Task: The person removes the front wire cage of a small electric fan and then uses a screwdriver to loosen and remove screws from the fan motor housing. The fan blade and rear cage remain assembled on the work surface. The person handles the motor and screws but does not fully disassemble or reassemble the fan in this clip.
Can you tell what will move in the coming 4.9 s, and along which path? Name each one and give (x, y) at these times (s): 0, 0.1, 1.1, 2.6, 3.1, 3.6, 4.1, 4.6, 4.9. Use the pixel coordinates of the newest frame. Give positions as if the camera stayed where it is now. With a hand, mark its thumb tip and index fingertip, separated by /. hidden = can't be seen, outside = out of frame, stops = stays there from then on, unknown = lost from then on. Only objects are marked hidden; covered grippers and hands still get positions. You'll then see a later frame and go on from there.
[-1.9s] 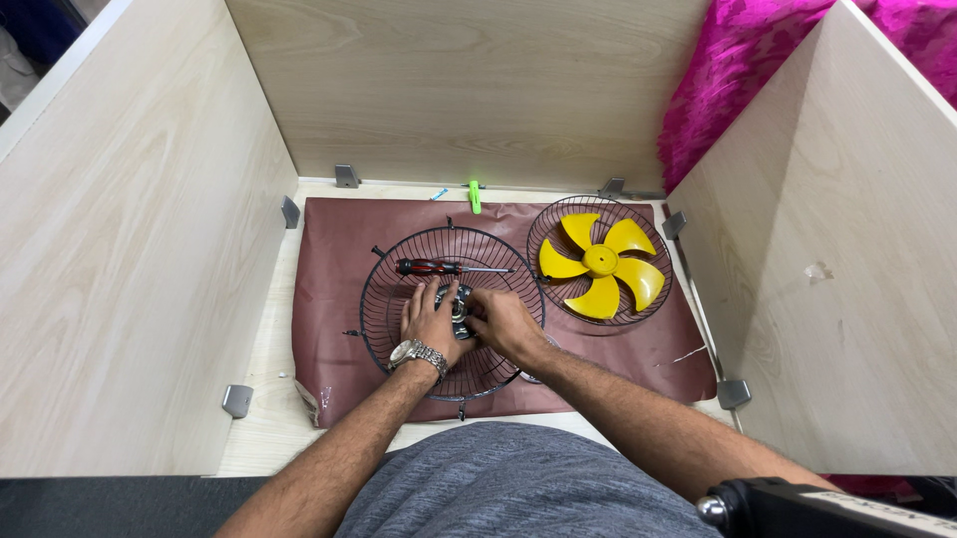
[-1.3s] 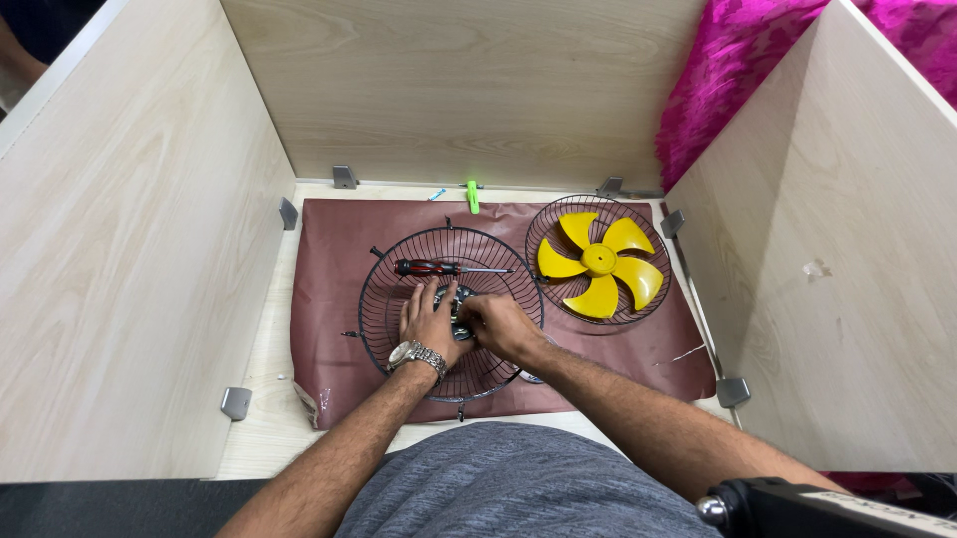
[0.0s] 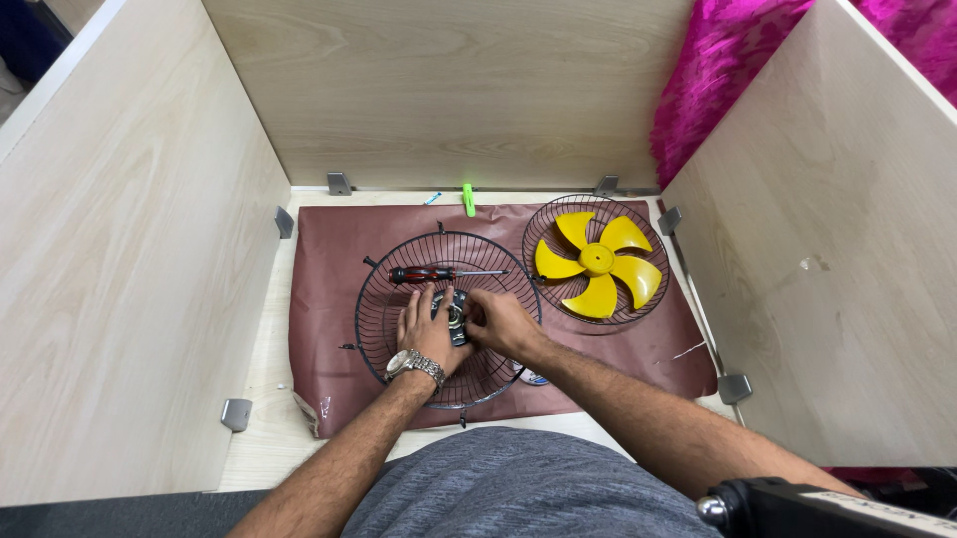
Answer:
right hand: (472, 325)/(471, 314) (471, 324)/(472, 313) (465, 323)/(459, 318) (466, 327)/(464, 307) (468, 334)/(455, 327) (469, 333)/(467, 329) (470, 325)/(466, 324) stops

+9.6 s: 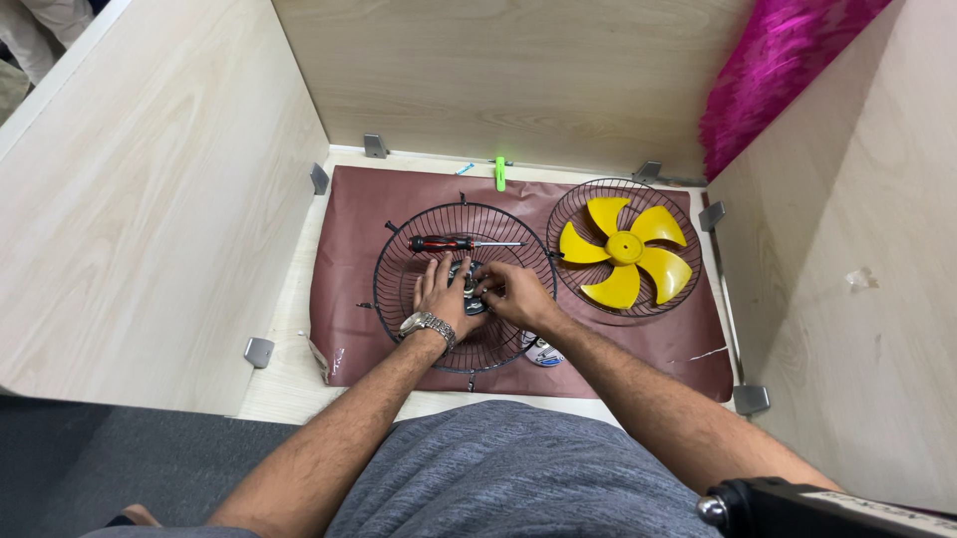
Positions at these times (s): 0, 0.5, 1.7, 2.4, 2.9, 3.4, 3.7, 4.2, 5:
small metal screw: (481, 287) (483, 290) (482, 284) (481, 291) (480, 283) (578, 324) (559, 340) hidden hidden
small metal screw: hidden hidden hidden hidden hidden hidden hidden (473, 270) (528, 290)
left hand: (486, 322)/(466, 257) (488, 321)/(467, 256) (490, 319)/(466, 255) (491, 320)/(468, 254) (493, 320)/(464, 256) (494, 307)/(468, 260) (487, 301)/(475, 269) (480, 278)/(470, 270) (527, 285)/(519, 287)
right hand: (488, 296)/(476, 275) (485, 300)/(477, 276) (483, 292)/(484, 262) (479, 296)/(480, 257) (480, 292)/(480, 263) (574, 323)/(588, 306) (557, 349)/(564, 334) (576, 309)/(582, 295) (529, 300)/(531, 293)

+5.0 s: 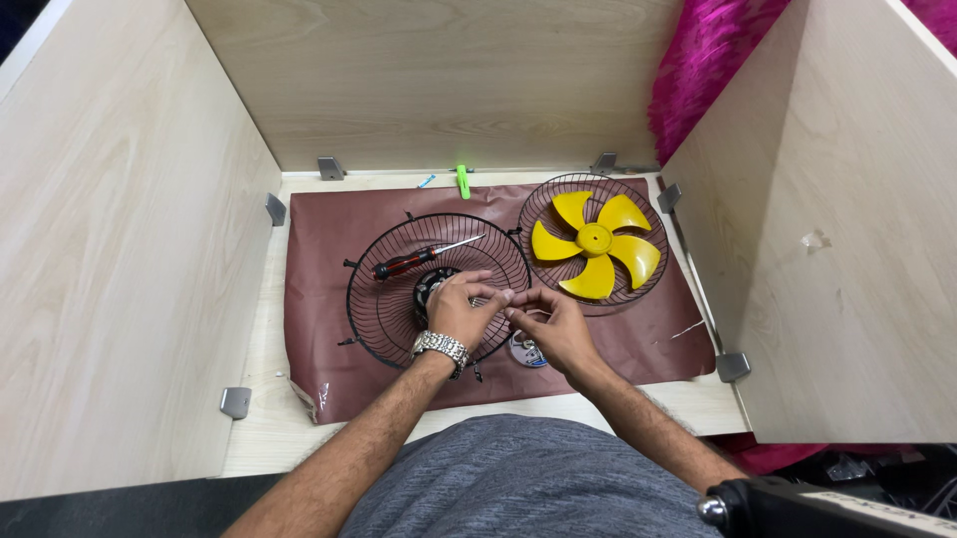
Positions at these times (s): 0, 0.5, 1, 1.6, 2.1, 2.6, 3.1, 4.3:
black wire fan cage with clips: (438, 291) (438, 291) (438, 291) (438, 291) (443, 295) (556, 206) (604, 230) (604, 230)
red and black screwdriver: (423, 256) (423, 256) (428, 254) (417, 250) (424, 262) (406, 205) (406, 265) (570, 355)
small metal screw: (507, 302) (551, 321) (562, 352) hidden hidden hidden hidden hidden
left hand: (505, 297)/(497, 299) (468, 278)/(465, 269) (423, 277)/(419, 246) (413, 266)/(404, 262) (419, 260)/(417, 284) (398, 214)/(410, 242) (406, 272)/(410, 291) (446, 324)/(424, 263)
right hand: (510, 312)/(510, 304) (553, 326)/(555, 321) (567, 354)/(561, 348) (536, 299)/(543, 302) (525, 303)/(512, 313) (591, 258)/(576, 263) (582, 280)/(562, 295) (545, 352)/(553, 366)

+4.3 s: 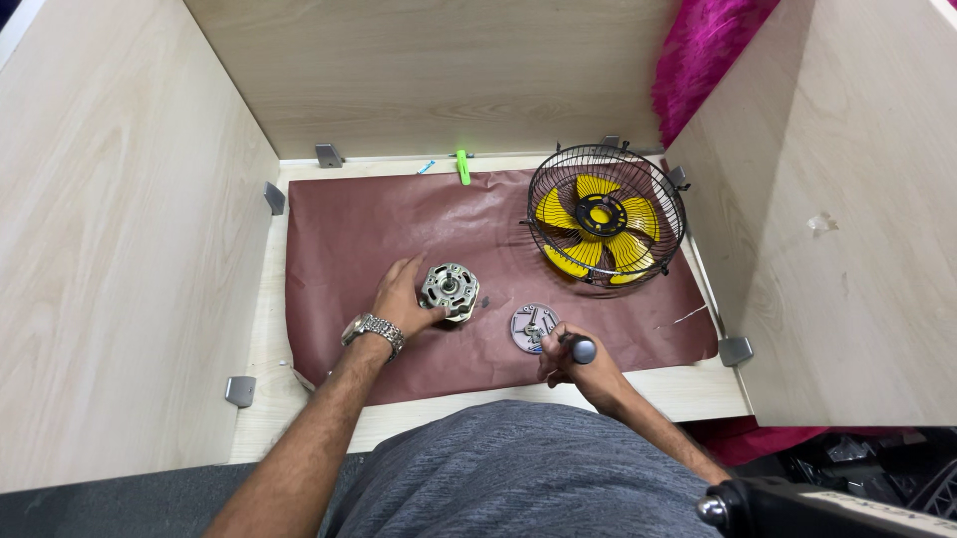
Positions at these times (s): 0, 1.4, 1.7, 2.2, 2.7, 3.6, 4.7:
red and black screwdriver: (570, 342) (548, 334) (540, 341) (540, 356) (543, 351) (540, 350) (535, 346)
metal fan motor: (449, 293) (445, 302) (447, 301) (445, 336) (460, 331) stops
left hand: (446, 313)/(422, 252) (457, 341)/(412, 270) (460, 336)/(425, 268) (438, 368)/(457, 305) (463, 369)/(461, 293) (446, 355)/(432, 294) (442, 349)/(436, 303)
right hand: (544, 340)/(552, 353) (545, 324)/(531, 325) (546, 328)/(520, 332) (553, 336)/(534, 358) (584, 329)/(551, 340) (591, 332)/(561, 348) (586, 334)/(562, 353)

